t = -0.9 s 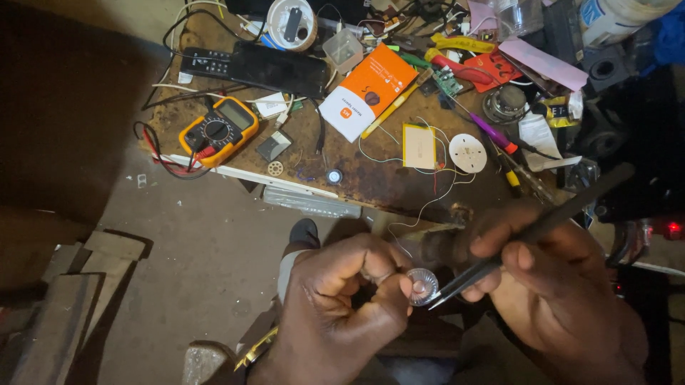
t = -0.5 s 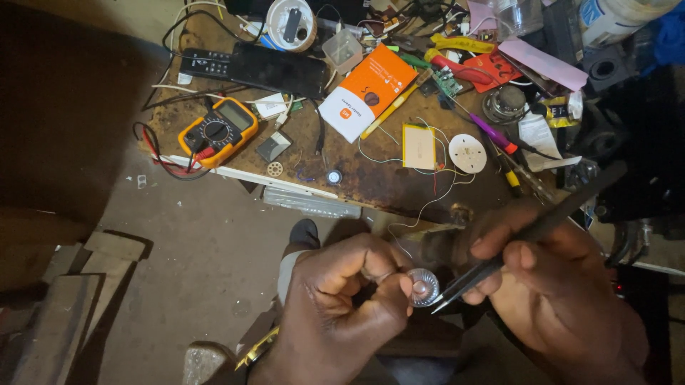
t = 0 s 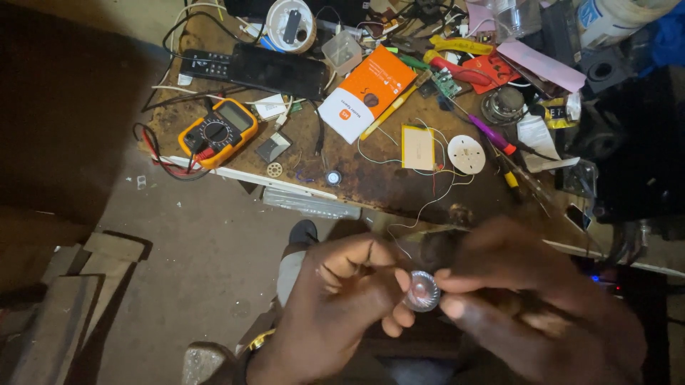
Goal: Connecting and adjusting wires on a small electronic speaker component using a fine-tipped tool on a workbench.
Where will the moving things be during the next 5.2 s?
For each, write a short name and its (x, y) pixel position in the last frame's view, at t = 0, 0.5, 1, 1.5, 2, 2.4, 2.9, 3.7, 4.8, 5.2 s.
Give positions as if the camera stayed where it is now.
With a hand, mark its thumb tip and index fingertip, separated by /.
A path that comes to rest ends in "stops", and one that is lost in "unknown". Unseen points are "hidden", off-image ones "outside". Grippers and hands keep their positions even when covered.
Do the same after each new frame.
small clear round speaker diaphragm: (421, 291) (426, 293) (435, 280) (435, 279) (437, 281) (437, 279) (425, 269) (340, 228) (404, 262) (417, 273)
black tweezers: (520, 240) (510, 245) (501, 251) (499, 250) (501, 249) (503, 251) (521, 264) (547, 283) (499, 277) (506, 275)
left hand: (414, 278)/(410, 290) (412, 283)/(413, 300) (421, 272)/(429, 295) (417, 264)/(436, 293) (421, 265)/(438, 293) (420, 265)/(439, 290) (410, 258)/(426, 284) (321, 236)/(328, 242) (390, 258)/(384, 277) (406, 268)/(405, 290)
right hand: (453, 314)/(443, 282) (443, 310)/(437, 291) (457, 286)/(447, 274) (459, 287)/(444, 271) (458, 287)/(446, 273) (461, 280)/(444, 283) (445, 294)/(440, 264) (481, 271)/(474, 246) (441, 280)/(430, 249) (444, 280)/(438, 251)

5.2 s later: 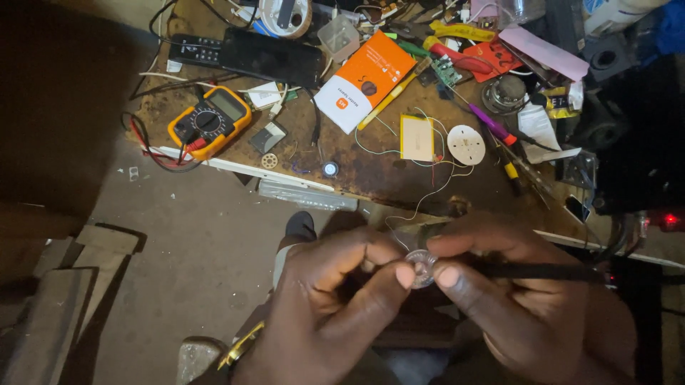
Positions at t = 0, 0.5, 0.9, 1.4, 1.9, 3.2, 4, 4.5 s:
small clear round speaker diaphragm: (421, 268) (425, 271) (428, 275) (431, 277) stops
black tweezers: (514, 271) (520, 268) (591, 267) (567, 278) (566, 284) (556, 308) (555, 290) (557, 294)
left hand: (410, 264)/(409, 287) (417, 268)/(409, 293) (420, 276)/(424, 278) (419, 282)/(423, 284) (423, 282)/(427, 280) (424, 282)/(422, 293) stops
right hand: (449, 275)/(442, 246) (460, 277)/(446, 249) (683, 249)/(581, 238) (636, 287)/(528, 271) (672, 297)/(525, 274) (663, 347)/(533, 298) (671, 305)/(528, 279) (674, 323)/(529, 283)

